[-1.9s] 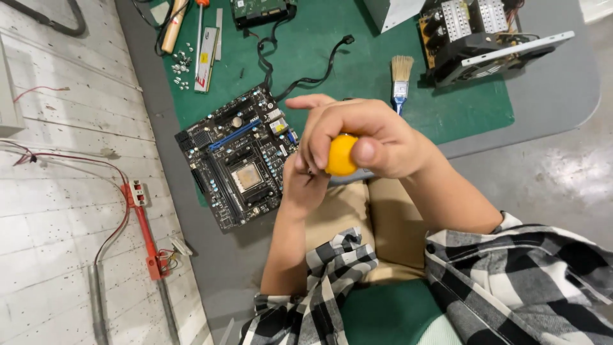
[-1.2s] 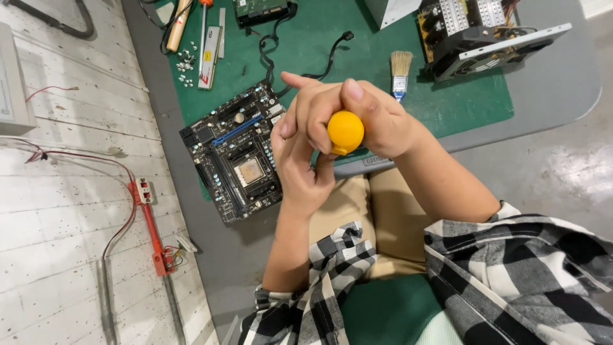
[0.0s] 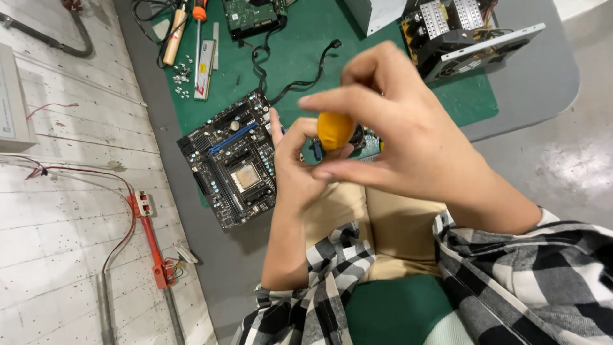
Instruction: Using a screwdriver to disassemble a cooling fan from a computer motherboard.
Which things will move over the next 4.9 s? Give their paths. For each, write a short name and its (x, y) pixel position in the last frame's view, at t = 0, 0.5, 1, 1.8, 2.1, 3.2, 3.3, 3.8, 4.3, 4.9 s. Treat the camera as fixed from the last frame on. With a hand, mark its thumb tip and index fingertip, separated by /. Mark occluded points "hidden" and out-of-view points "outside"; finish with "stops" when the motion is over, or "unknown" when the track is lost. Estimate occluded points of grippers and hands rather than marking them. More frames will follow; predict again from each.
yellow-handled screwdriver: (335, 130) (330, 140) (333, 141) (328, 153) (315, 129) (318, 129) (316, 126) (320, 124) (336, 118) (329, 111)
left hand: (346, 149)/(331, 148) (342, 154)/(329, 119) (356, 158)/(340, 129) (339, 166)/(323, 127) (320, 146)/(305, 119) (324, 151)/(311, 120) (321, 142)/(312, 125) (325, 141)/(311, 134) (305, 146)/(307, 131) (331, 153)/(329, 144)
right hand: (315, 168)/(313, 102) (336, 147)/(315, 122) (314, 175)/(327, 108) (329, 163)/(314, 136) (319, 165)/(268, 111) (314, 166)/(314, 87) (311, 159)/(318, 113) (313, 152)/(304, 104) (321, 148)/(316, 84) (313, 137)/(311, 81)

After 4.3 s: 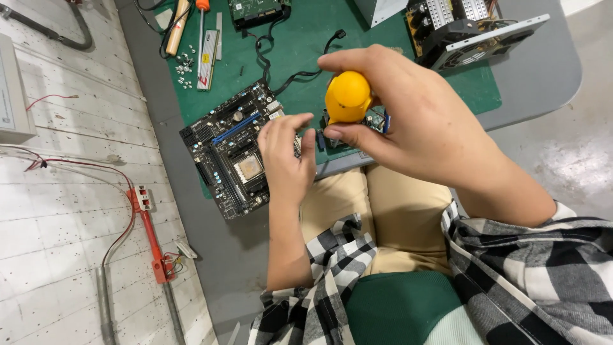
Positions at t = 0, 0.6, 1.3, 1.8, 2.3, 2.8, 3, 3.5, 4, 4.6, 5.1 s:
yellow-handled screwdriver: (347, 100) (339, 93) (336, 95) (325, 104) (326, 106) (338, 94) (332, 95) (329, 96) (322, 105) (328, 100) (342, 101)
left hand: (312, 133)/(312, 119) (335, 143)/(333, 135) (329, 140)/(333, 138) (327, 140)/(332, 140) (327, 138)/(331, 136) (333, 146)/(337, 135) (329, 143)/(334, 137) (330, 141)/(333, 140) (326, 142)/(329, 143) (328, 142)/(329, 141) (325, 141)/(326, 144)
right hand: (331, 131)/(328, 64) (322, 120)/(322, 62) (320, 121)/(315, 66) (323, 133)/(308, 75) (326, 132)/(310, 75) (330, 121)/(321, 64) (326, 122)/(317, 67) (326, 122)/(314, 69) (318, 131)/(303, 78) (323, 125)/(310, 74) (306, 126)/(315, 63)

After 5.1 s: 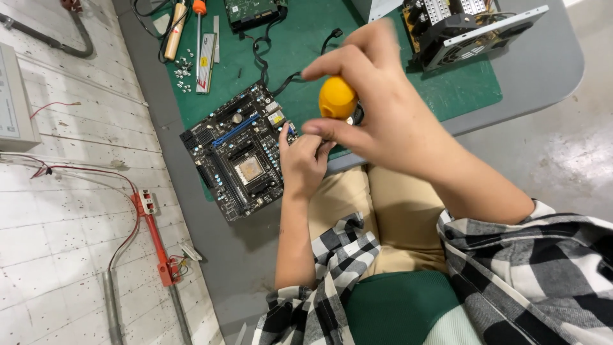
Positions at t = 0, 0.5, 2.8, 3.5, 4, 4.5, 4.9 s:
yellow-handled screwdriver: (338, 100) (319, 96) (516, 61) (352, 43) (358, 62) (327, 75) (313, 55)
left hand: (325, 141)/(326, 144) (328, 130)/(328, 113) (232, 65)/(233, 64) (326, 116)/(332, 108) (365, 148)/(323, 102) (368, 151)/(329, 123) (369, 149)/(331, 122)
right hand: (304, 126)/(311, 63) (313, 127)/(310, 68) (564, 53)/(554, 38) (352, 46)/outside (365, 55)/(364, 26) (322, 44)/(319, 82) (328, 30)/(321, 48)

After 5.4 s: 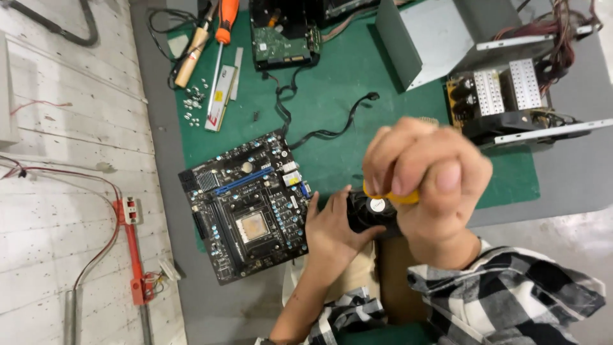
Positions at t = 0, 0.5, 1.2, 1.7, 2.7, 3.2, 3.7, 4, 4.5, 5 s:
yellow-handled screwdriver: (400, 195) (400, 180) (405, 223) (389, 170) (383, 195) (326, 203) (339, 182) (360, 205) (397, 246) (358, 175)
left hand: (388, 229)/(348, 188) (375, 216)/(362, 195) (364, 221)/(343, 197) (387, 222)/(355, 188) (385, 224)/(343, 180) (384, 217)/(345, 173) (384, 220)/(340, 173) (385, 219)/(351, 178) (381, 224)/(366, 182) (363, 185)/(367, 180)
right hand: (444, 163)/(397, 184) (392, 150)/(392, 199) (390, 212)/(373, 211) (363, 178)/(350, 200) (385, 178)/(392, 162) (320, 203)/(307, 197) (297, 204)/(313, 174) (396, 235)/(381, 233) (415, 275)/(378, 266) (389, 228)/(341, 174)

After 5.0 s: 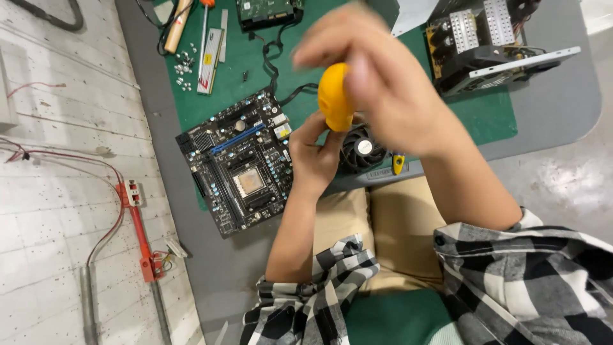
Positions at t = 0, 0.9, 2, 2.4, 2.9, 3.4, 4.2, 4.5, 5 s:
yellow-handled screwdriver: (336, 98) (330, 102) (341, 68) (342, 70) (341, 66) (359, 62) (338, 70) (331, 69) (334, 73)
left hand: (346, 124)/(350, 119) (354, 124)/(335, 94) (340, 106)/(329, 62) (350, 107)/(333, 57) (340, 104)/(328, 57) (330, 102)/(304, 63) (339, 118)/(344, 112) (335, 117)/(342, 103) (337, 117)/(345, 106)
right hand: (349, 92)/(314, 75) (343, 112)/(322, 68) (365, 85)/(348, 6) (354, 89)/(349, 11) (343, 96)/(349, 11) (340, 92)/(368, 39) (331, 100)/(351, 55) (329, 101)/(345, 52) (340, 105)/(347, 31)

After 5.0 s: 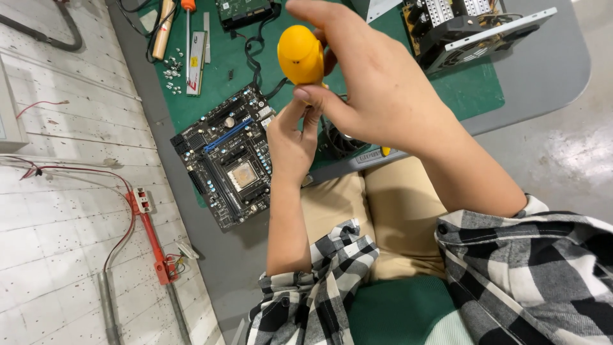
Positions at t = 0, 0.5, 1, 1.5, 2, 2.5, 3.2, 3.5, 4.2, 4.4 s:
yellow-handled screwdriver: (302, 60) (296, 60) (306, 55) (305, 50) (306, 54) (315, 51) (315, 53) (308, 59) (307, 59) (304, 49)
left hand: (316, 105)/(322, 93) (319, 104)/(312, 104) (313, 106)/(308, 111) (317, 102)/(310, 96) (317, 101)/(315, 99) (326, 99)/(314, 102) (317, 97)/(320, 82) (317, 98)/(312, 77) (325, 90)/(304, 78) (314, 98)/(306, 59)
right hand: (306, 89)/(297, 16) (305, 80)/(286, 8) (294, 96)/(302, 7) (315, 83)/outside (312, 87)/(296, 10) (300, 79)/(317, 19) (291, 80)/outside (315, 77)/(287, 6) (293, 85)/(296, 5) (305, 78)/outside

